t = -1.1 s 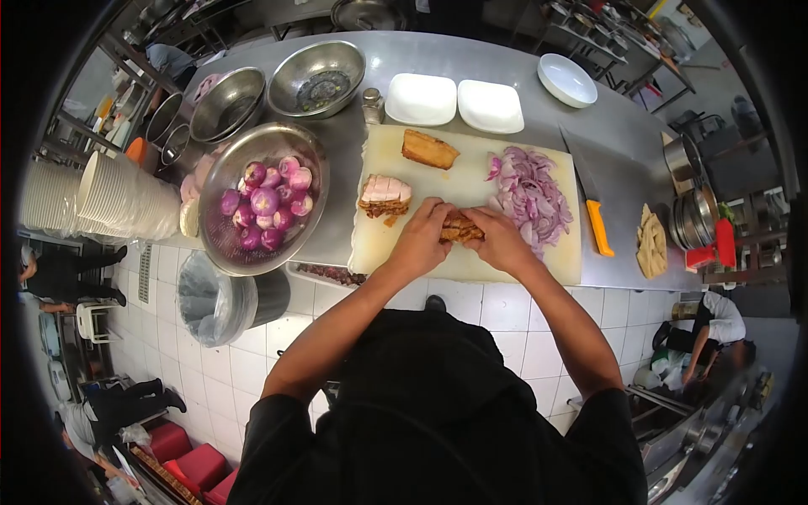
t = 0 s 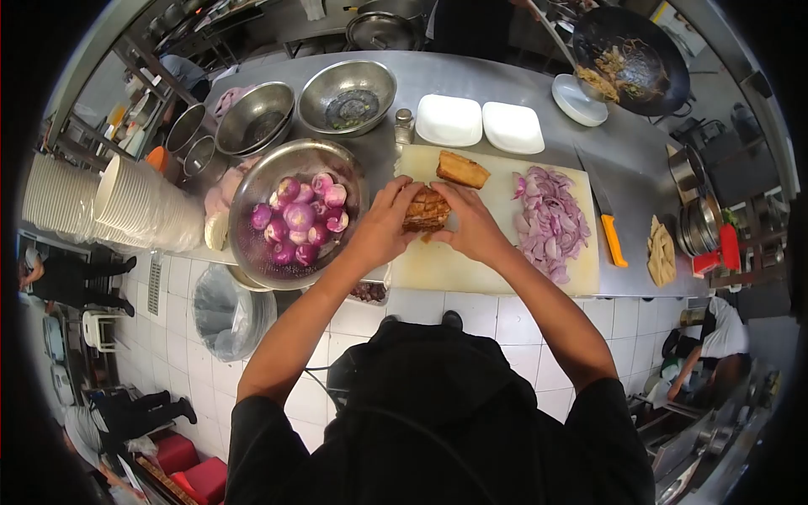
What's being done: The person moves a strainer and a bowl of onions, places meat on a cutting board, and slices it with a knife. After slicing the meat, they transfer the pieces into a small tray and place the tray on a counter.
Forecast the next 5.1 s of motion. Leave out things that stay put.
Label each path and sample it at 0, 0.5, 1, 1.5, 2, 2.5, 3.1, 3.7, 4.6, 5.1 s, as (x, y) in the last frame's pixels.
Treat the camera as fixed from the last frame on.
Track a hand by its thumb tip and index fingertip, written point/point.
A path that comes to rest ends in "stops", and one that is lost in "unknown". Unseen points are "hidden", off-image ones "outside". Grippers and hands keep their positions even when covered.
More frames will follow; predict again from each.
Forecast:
sliced fried pork: (427, 210) (428, 210) (433, 187) (460, 107) (451, 118) (453, 118) (458, 115) (454, 108) (449, 113) (449, 113)
left hand: (411, 232)/(420, 185) (408, 231)/(419, 183) (420, 215)/(423, 158) (445, 127)/(447, 121) (432, 128)/(436, 121) (439, 107)/(440, 101) (452, 126)/(451, 123) (455, 120)/(449, 116) (430, 117)/(428, 106) (427, 117)/(424, 105)
right hand: (437, 234)/(435, 187) (430, 236)/(434, 183) (433, 219)/(439, 162) (460, 123)/(449, 107) (457, 124)/(452, 122) (477, 122)/(471, 106) (469, 133)/(469, 127) (447, 131)/(455, 125) (471, 121)/(480, 126) (495, 96)/(502, 109)

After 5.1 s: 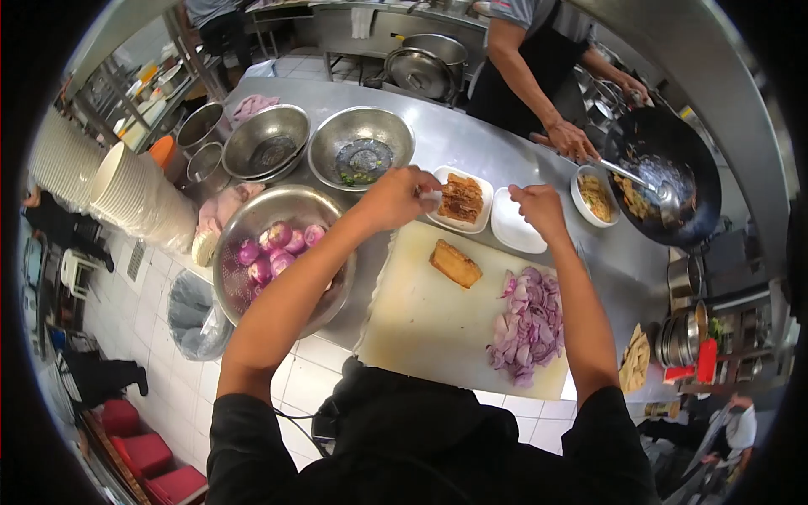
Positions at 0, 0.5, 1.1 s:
left hand: (434, 208)/(435, 191) (425, 252)/(427, 234) (325, 323)/(323, 308)
right hand: (512, 190)/(515, 204) (505, 249)/(503, 259) (471, 219)/(466, 218)

